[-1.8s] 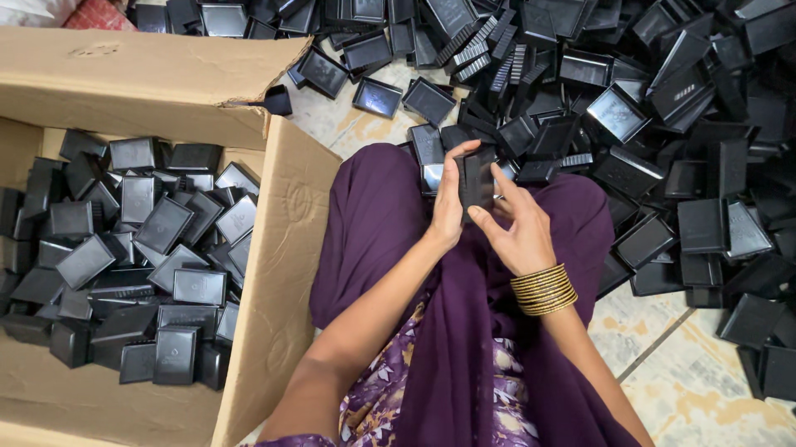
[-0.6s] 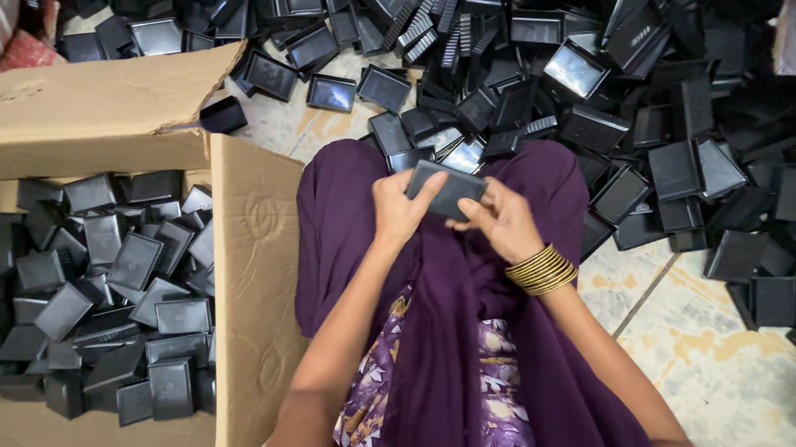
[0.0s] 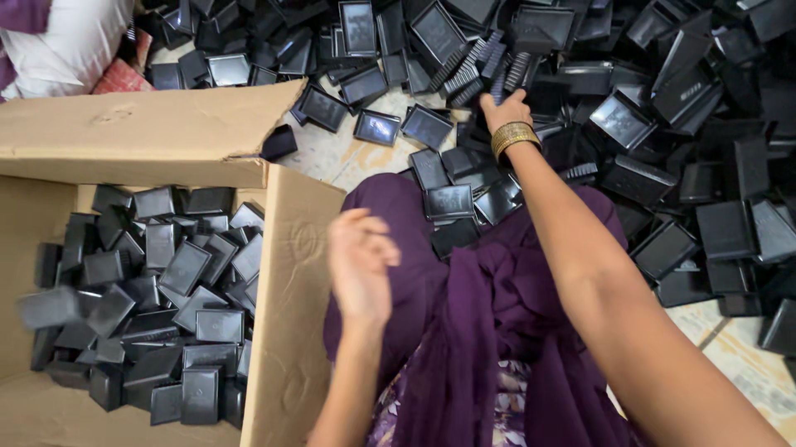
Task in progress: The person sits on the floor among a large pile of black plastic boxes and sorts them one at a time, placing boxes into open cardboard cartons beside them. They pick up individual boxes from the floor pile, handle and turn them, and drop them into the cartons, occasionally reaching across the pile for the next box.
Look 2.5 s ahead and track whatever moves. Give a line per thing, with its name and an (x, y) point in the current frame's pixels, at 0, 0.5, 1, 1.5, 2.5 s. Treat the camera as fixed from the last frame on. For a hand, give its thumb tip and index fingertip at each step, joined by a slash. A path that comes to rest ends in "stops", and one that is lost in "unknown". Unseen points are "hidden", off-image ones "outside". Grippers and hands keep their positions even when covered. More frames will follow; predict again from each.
black plastic box: hidden (480, 194) (483, 195) (482, 202) (466, 222)
left hand: (342, 229)/(361, 212) (461, 174)/(470, 159) (441, 176)/(471, 162) (457, 184)/(478, 171) (435, 178)/(448, 194)
right hand: (476, 92)/(520, 91) (474, 222)/(500, 188) (502, 205)/(512, 190) (477, 227)/(501, 185) (466, 246)/(476, 227)

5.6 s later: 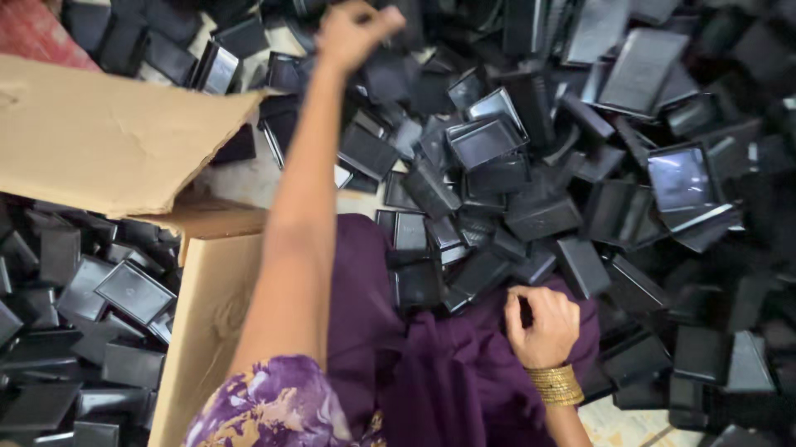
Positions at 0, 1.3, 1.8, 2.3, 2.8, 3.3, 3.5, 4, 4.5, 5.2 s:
black plastic box lid: hidden hidden hidden (499, 208) (546, 340) (475, 314) (464, 295) (460, 285) (466, 297) (434, 298)
black plastic box tray: hidden hidden (474, 300) (474, 300) (483, 300) (453, 262) (438, 261) (442, 292) (448, 304) (432, 315)
right hand: (510, 296)/(514, 294) (510, 291)/(514, 290) (535, 291)/(535, 290) (516, 201)/(529, 182) (547, 352)/(574, 327) (458, 348)/(494, 303) (452, 343)/(483, 293) (445, 323)/(482, 276) (464, 321)/(493, 296) (475, 318)/(480, 289)

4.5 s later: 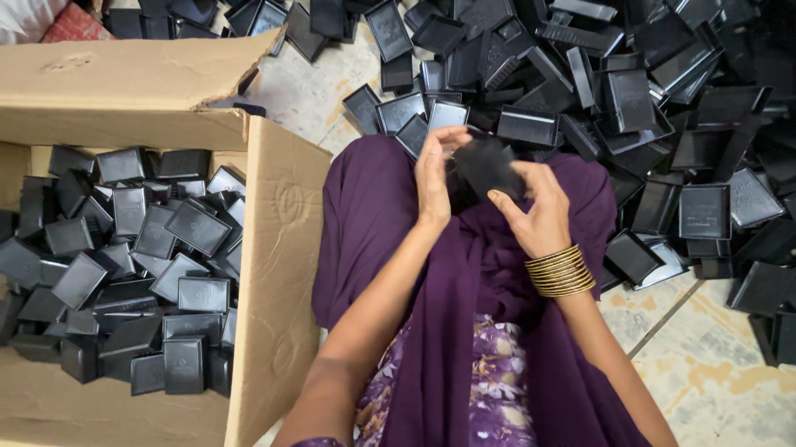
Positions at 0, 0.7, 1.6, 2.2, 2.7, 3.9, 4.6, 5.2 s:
black plastic box lid: (488, 169) (458, 180) (140, 266) stops
black plastic box lid: hidden hidden (560, 90) (493, 155) (474, 162) (456, 185) (113, 226) (66, 262)
black plastic box tray: hidden hidden hidden (468, 167) (467, 166) (456, 185) (111, 228) hidden
left hand: (440, 141)/(462, 136) (429, 168)/(422, 167) (492, 185)/(510, 137) (449, 139)/(476, 122) (447, 142)/(477, 126) (414, 131)/(435, 165) (204, 218)/(230, 166) (355, 132)/(368, 109)
right hand: (489, 194)/(511, 164) (499, 185)/(498, 163) (541, 113)/(574, 85) (483, 179)/(511, 129) (463, 191)/(488, 140) (460, 207)/(471, 186) (521, 144)/(530, 128) (434, 156)/(444, 128)

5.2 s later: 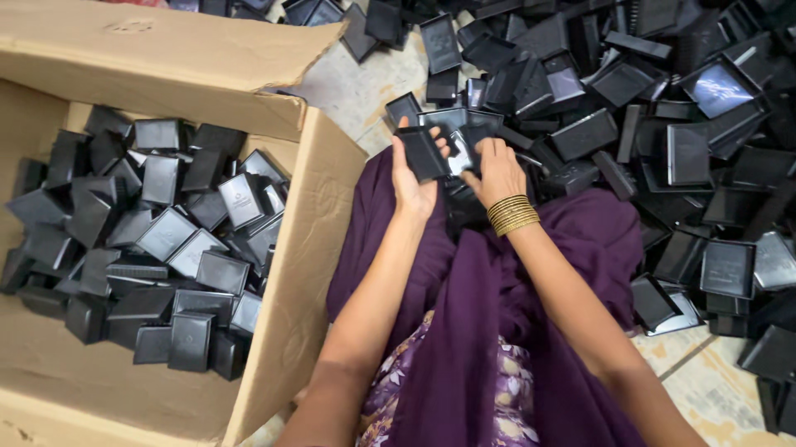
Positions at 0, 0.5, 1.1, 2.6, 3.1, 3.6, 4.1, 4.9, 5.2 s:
black plastic box tray: (422, 153) (475, 168) (495, 187) (402, 178) (180, 154) hidden hidden hidden hidden
black plastic box lid: (470, 149) (586, 227) (512, 183) (388, 177) (169, 152) (170, 180) stops
black plastic box tray: hidden hidden (457, 156) (457, 156) (457, 156) (450, 170) (468, 176) (490, 187) (499, 188)
black plastic box lid: hidden hidden (692, 157) (692, 157) (692, 157) (672, 148) (595, 188) (517, 185) (510, 187)
left hand: (394, 137)/(409, 116) (449, 144)/(479, 129) (483, 161)/(508, 147) (371, 179)/(361, 170) (418, 148)/(443, 143) (427, 142)/(460, 135) (450, 144)/(485, 139) (482, 158)/(506, 146) (486, 160)/(510, 147)
right hand: (466, 173)/(481, 147) (589, 242)/(612, 225) (500, 205)/(535, 162) (537, 198)/(544, 181) (576, 119)/(585, 112) (615, 134)/(636, 109) (612, 190)/(614, 181) (502, 209)/(533, 165) (494, 214)/(522, 173)

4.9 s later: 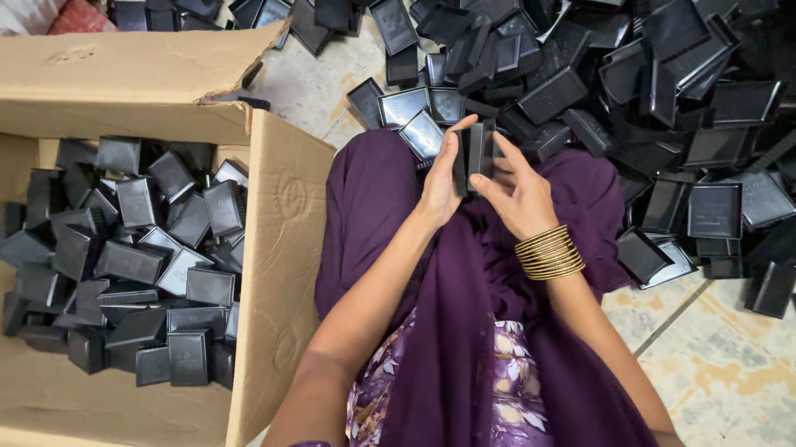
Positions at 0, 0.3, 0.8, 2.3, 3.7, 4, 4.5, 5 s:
black plastic box tray: (461, 161) (470, 162) (463, 180) hidden hidden hidden hidden hidden
black plastic box lid: (481, 155) (475, 159) (462, 179) hidden hidden hidden hidden hidden
black plastic box lid: hidden hidden hidden (588, 190) (487, 161) (484, 163) (477, 167) (471, 179)
black plastic box tray: hidden hidden hidden (404, 112) (468, 170) (466, 170) (473, 169) (470, 179)
left hand: (449, 134)/(473, 117) (452, 135)/(476, 118) (431, 136)/(440, 155) (425, 125)/(420, 104) (438, 135)/(462, 115) (442, 133)/(459, 114) (437, 132)/(460, 114) (433, 134)/(444, 157)
right hand: (474, 182)/(500, 133) (468, 189)/(491, 143) (464, 202)/(474, 174) (571, 205)/(602, 171) (478, 190)/(504, 140) (472, 194)/(497, 144) (470, 198)/(493, 148) (471, 202)/(485, 185)

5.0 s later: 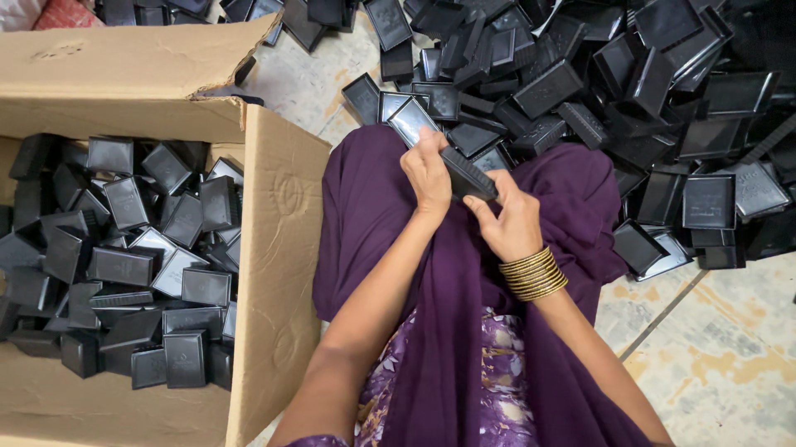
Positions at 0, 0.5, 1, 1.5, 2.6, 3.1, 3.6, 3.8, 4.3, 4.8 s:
black plastic box lid: (468, 174) (376, 177) (164, 210) (173, 200) (173, 200) (173, 200) (173, 200) (173, 200) hidden hidden
black plastic box tray: (468, 174) (385, 176) hidden hidden hidden hidden hidden hidden hidden hidden
black plastic box lid: hidden hidden (627, 69) (572, 166) (488, 148) (480, 154) (478, 176) (455, 180) (168, 197) hidden
black plastic box tray: hidden hidden hidden (398, 107) (467, 156) (475, 155) (478, 176) (455, 180) hidden hidden
black plastic box lid: hidden hidden hidden hidden hidden hidden hidden hidden (599, 58) (575, 206)
left hand: (429, 129)/(441, 152) (323, 168)/(339, 173) (333, 121)/(346, 104) (433, 134)/(419, 95) (454, 131)/(476, 112) (444, 129)/(468, 116) (478, 148)/(456, 158) (434, 161)/(420, 161) (337, 154)/(328, 130) (462, 131)/(472, 100)
right hand: (469, 197)/(482, 180) (494, 192)/(501, 166) (610, 89)/(645, 79) (555, 191)/(590, 160) (476, 179)/(507, 128) (480, 185)/(506, 137) (484, 193)/(490, 177) (491, 186)/(493, 176) (586, 74)/(602, 66) (601, 198)/(605, 206)

